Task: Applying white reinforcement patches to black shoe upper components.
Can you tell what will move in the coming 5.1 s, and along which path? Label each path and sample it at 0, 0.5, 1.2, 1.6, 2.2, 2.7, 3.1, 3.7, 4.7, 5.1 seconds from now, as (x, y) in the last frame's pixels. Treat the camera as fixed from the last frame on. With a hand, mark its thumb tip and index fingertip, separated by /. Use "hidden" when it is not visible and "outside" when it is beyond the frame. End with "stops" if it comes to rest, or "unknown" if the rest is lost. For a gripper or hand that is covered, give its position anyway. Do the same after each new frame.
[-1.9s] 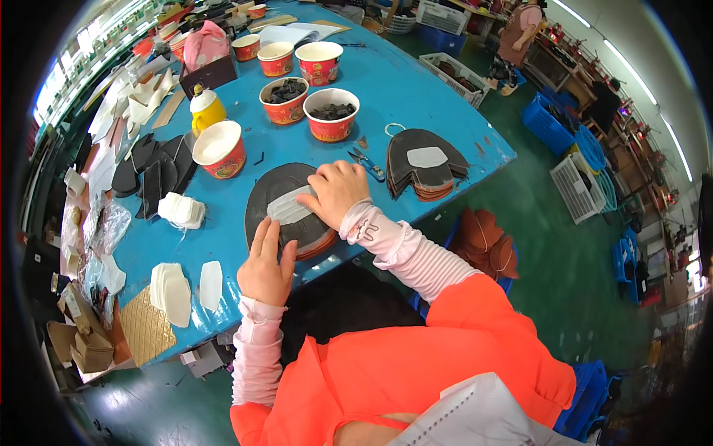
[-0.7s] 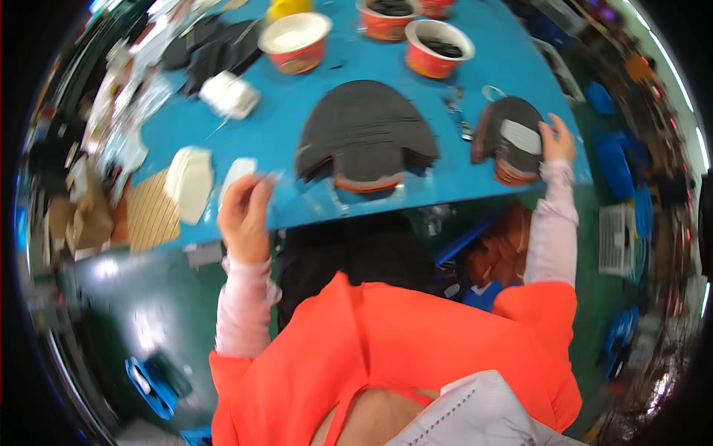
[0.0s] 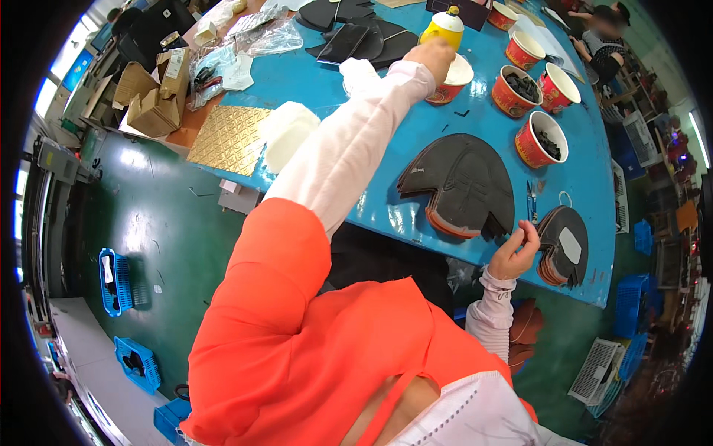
white reinforcement patch: (345, 162) (345, 162) (423, 235) (420, 255) (437, 255) (440, 258) (442, 248) (437, 248) (432, 254) (424, 257)
left hand: (450, 62)/(451, 59) (375, 94)/(368, 84) (403, 230)/(408, 231) (408, 247)/(410, 245) (431, 272)/(441, 249) (434, 272)/(443, 253) (430, 259)/(443, 246) (425, 251)/(436, 249) (423, 255)/(435, 251) (416, 244)/(423, 247)
right hand: (523, 228)/(530, 218) (525, 228)/(534, 219) (452, 229)/(456, 208) (452, 239)/(460, 229) (451, 256)/(463, 247) (454, 258)/(462, 250) (450, 254)/(461, 243) (441, 259)/(455, 249) (435, 260)/(454, 249) (435, 267)/(455, 253)

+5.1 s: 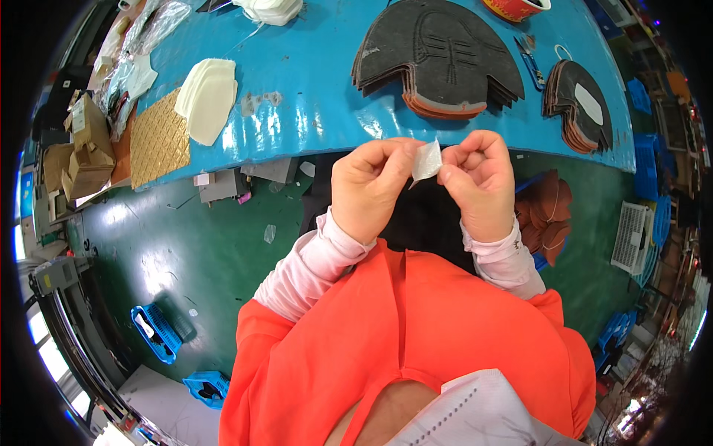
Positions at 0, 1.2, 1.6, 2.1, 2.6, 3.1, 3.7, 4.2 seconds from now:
white reinforcement patch: (426, 162) (449, 142) (479, 97) (456, 52) (452, 44) (452, 44) (452, 44) (453, 51)
left hand: (408, 149)/(418, 150) (390, 116)/(407, 101) (438, 83)/(448, 73) (432, 40)/(427, 31) (444, 99)/(453, 40) (443, 135)/(444, 57) (437, 106)/(418, 27) (392, 131)/(360, 72)
right hand: (443, 171)/(463, 144) (484, 143)/(473, 131) (499, 96)/(494, 95) (476, 55)/(482, 50) (490, 96)/(468, 48) (484, 108)/(460, 68) (496, 71)/(483, 40) (498, 84)/(509, 75)

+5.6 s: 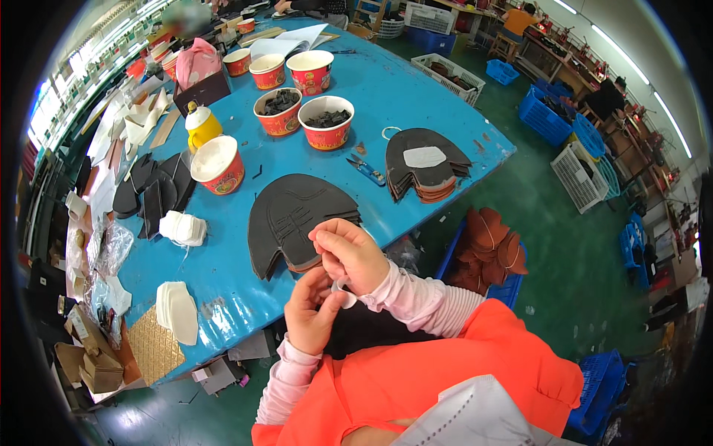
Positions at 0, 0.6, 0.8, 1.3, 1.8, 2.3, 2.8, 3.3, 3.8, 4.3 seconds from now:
white reinforcement patch: (342, 293) (323, 277) (317, 271) (335, 270) (402, 275) (438, 304) (392, 287) (365, 275) (352, 272) (352, 265)
left hand: (350, 300)/(321, 263) (328, 279)/(331, 275) (310, 277)/(313, 274) (331, 270)/(332, 269) (399, 274)/(399, 271) (435, 303)/(443, 300) (390, 291)/(399, 286) (361, 279)/(369, 274) (356, 281)/(361, 267) (360, 276)/(372, 272)
right hand: (322, 234)/(314, 236) (341, 238)/(335, 230) (340, 261)/(333, 261) (363, 264)/(356, 258) (543, 349)/(570, 286) (506, 298)/(494, 275) (418, 298)/(408, 288) (398, 283)/(394, 271) (404, 281)/(398, 268) (407, 270)/(405, 257)

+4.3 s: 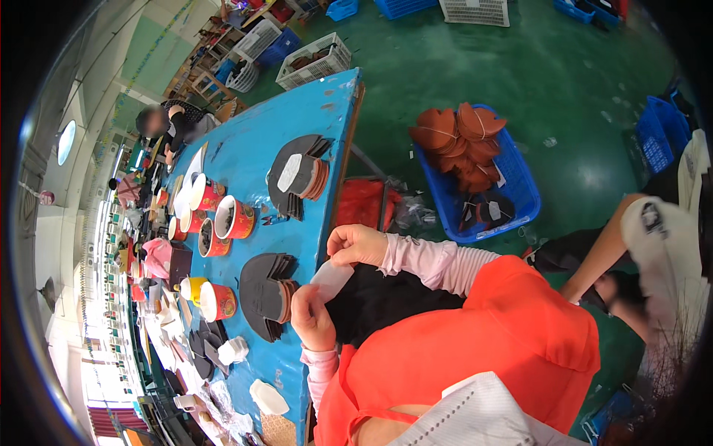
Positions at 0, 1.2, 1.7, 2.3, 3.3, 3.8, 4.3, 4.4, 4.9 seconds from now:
white reinforcement patch: (331, 280) (348, 283) (342, 301) (339, 299) (338, 293) (334, 289) (334, 288) (325, 282) (301, 281)
left hand: (312, 295)/(312, 287) (338, 302)/(335, 288) (329, 321)/(327, 304) (328, 313)/(327, 303) (327, 310)/(326, 297) (326, 311)/(322, 295) (328, 303)/(318, 290) (321, 302)/(307, 292) (328, 294)/(311, 285)
right hand: (334, 263)/(330, 254) (458, 244)/(460, 244) (343, 290)/(336, 288) (336, 289)/(332, 283) (339, 284)/(333, 278) (337, 277)/(332, 270) (341, 274)/(337, 266) (336, 271)/(332, 261) (319, 273)/(320, 257)

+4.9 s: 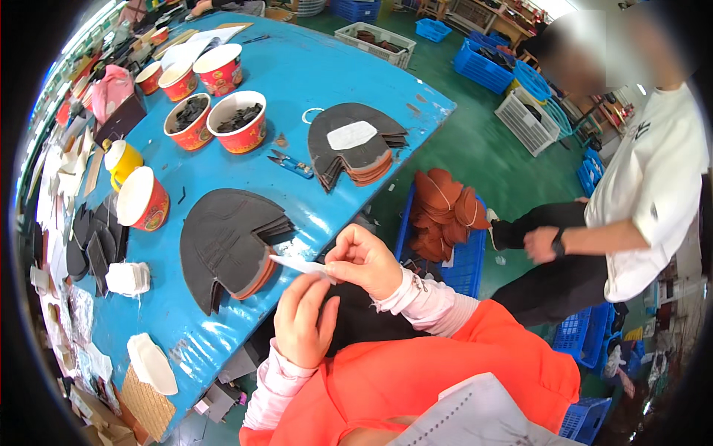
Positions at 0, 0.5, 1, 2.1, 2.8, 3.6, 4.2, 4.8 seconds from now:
white reinforcement patch: (303, 265) (312, 265) (309, 276) (312, 273) (311, 271) (311, 275) (291, 273) (259, 281)
left hand: (331, 299)/(325, 282) (317, 281)/(305, 261) (316, 295)/(300, 277) (315, 297)/(310, 284) (311, 294)/(308, 282) (306, 296)/(310, 290) (289, 295)/(290, 290) (261, 307)/(263, 298)
right hand: (331, 269)/(341, 253) (322, 260)/(324, 242) (315, 282)/(321, 263) (320, 283)/(319, 268) (317, 281)/(320, 267) (318, 290)/(323, 279) (296, 286)/(303, 275) (269, 298)/(267, 285)

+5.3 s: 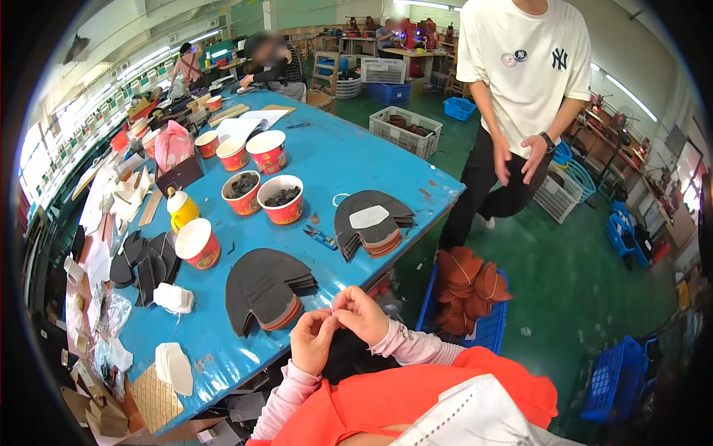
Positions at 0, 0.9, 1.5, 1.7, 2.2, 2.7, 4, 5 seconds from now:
white reinforcement patch: (333, 311) (324, 312) (321, 319) (313, 325) (309, 322) (323, 305) stops
left hand: (330, 318)/(332, 316) (309, 316)/(313, 311) (308, 320)/(314, 317) (290, 319)/(295, 314) (278, 317)/(283, 311) (325, 317)/(322, 302) (325, 322)/(323, 309) (317, 318)/(315, 307)
right hand: (337, 313)/(338, 305) (331, 303)/(328, 297) (329, 306)/(325, 292) (339, 328)/(329, 315) (336, 317)/(335, 306) (327, 302)/(333, 290) (329, 307)/(330, 300) (326, 307)/(329, 293)

